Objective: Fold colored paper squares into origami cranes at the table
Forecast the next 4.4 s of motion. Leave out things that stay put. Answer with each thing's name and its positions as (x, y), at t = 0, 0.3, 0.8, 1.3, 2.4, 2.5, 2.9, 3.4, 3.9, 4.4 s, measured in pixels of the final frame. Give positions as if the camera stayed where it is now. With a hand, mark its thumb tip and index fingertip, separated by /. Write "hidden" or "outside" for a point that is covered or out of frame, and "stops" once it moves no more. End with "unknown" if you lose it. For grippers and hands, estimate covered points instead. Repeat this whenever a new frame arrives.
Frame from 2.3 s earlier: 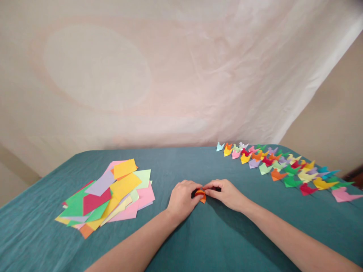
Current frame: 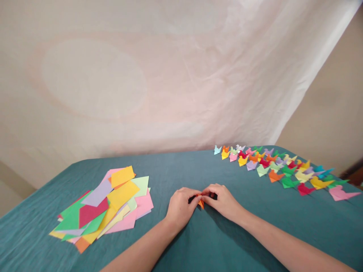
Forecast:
left hand: (200, 197)/(205, 195) (202, 199)/(207, 198) (202, 199)/(207, 198) (201, 201)/(207, 198) (201, 205)/(207, 200) (201, 205)/(207, 200) (203, 208)/(207, 201) (203, 210)/(208, 200) (204, 214)/(207, 203) (204, 221)/(209, 207)
right hand: (201, 197)/(202, 199) (203, 196)/(202, 199) (207, 196)/(205, 199) (212, 204)/(205, 205) (210, 207)/(206, 207) (210, 207)/(205, 205) (210, 205)/(206, 204) (212, 201)/(204, 199) (215, 201)/(202, 197) (215, 199)/(203, 199)

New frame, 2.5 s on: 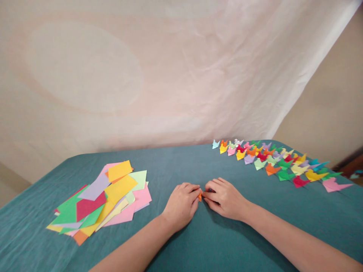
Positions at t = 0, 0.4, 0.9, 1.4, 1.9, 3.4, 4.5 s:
orange folded origami paper: (200, 196) (200, 195) (198, 193) (198, 194) (198, 194) (196, 189) (197, 190)
left hand: (198, 198)/(205, 193) (200, 201)/(204, 194) (201, 203)/(205, 193) (201, 206)/(205, 196) (201, 213)/(206, 200) (199, 211)/(205, 198) (191, 194)/(198, 191)
right hand: (207, 200)/(203, 198) (207, 198)/(204, 197) (210, 194)/(202, 192) (213, 194)/(200, 191) (212, 192)/(200, 193) (209, 190)/(201, 192) (204, 192)/(196, 188)

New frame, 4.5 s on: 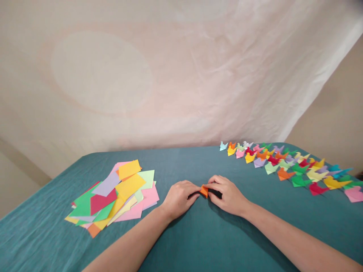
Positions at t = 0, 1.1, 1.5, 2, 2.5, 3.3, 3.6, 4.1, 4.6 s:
left hand: (199, 195)/(205, 193) (198, 193)/(202, 188) (199, 193)/(204, 190) (202, 197)/(206, 192) (206, 203)/(207, 188) (211, 208)/(209, 190) (205, 202)/(209, 192) (203, 203)/(210, 189) (205, 208)/(210, 190)
right hand: (211, 193)/(203, 189) (207, 187)/(203, 189) (206, 187)/(203, 189) (206, 186)/(205, 192) (206, 187)/(207, 194) (209, 186)/(208, 194) stops

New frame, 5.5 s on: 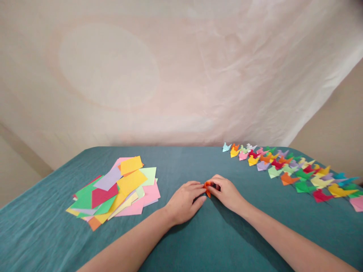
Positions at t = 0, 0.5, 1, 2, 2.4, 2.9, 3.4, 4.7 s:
left hand: (205, 198)/(212, 192) (204, 195)/(210, 191) (204, 195)/(210, 188) (206, 199)/(211, 190) (206, 199)/(213, 189) (207, 199)/(214, 190) (205, 197)/(214, 191) (213, 191)/(215, 190)

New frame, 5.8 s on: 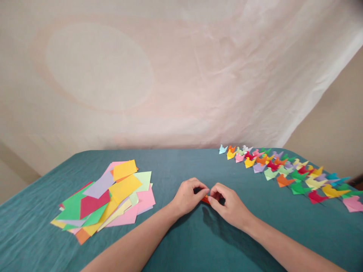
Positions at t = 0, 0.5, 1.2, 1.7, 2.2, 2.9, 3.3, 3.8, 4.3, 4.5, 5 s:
left hand: (207, 190)/(210, 194) (205, 187)/(207, 191) (206, 198)/(207, 196) (205, 195)/(203, 191) (207, 199)/(205, 193) (204, 197)/(205, 194) (199, 195)/(202, 194) (197, 196)/(201, 196) (201, 195)/(202, 196) (203, 194)/(202, 195) (204, 193)/(203, 192)
right hand: (211, 198)/(212, 199) (209, 199)/(212, 204) (212, 195)/(211, 202) (208, 195)/(206, 195) stops

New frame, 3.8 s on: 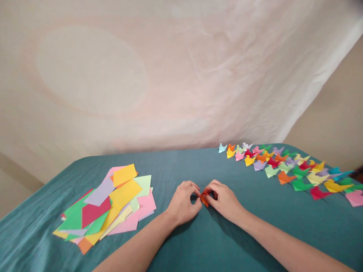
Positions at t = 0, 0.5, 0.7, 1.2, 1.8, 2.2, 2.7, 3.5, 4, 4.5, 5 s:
left hand: (198, 200)/(201, 200) (201, 198)/(203, 199) (203, 197)/(203, 198) (205, 197)/(204, 195) (205, 197)/(204, 195) (206, 197)/(206, 193) (205, 196)/(206, 195) (202, 196)/(205, 196) (199, 196)/(203, 197) (202, 196)/(202, 199) (199, 195)/(203, 197)

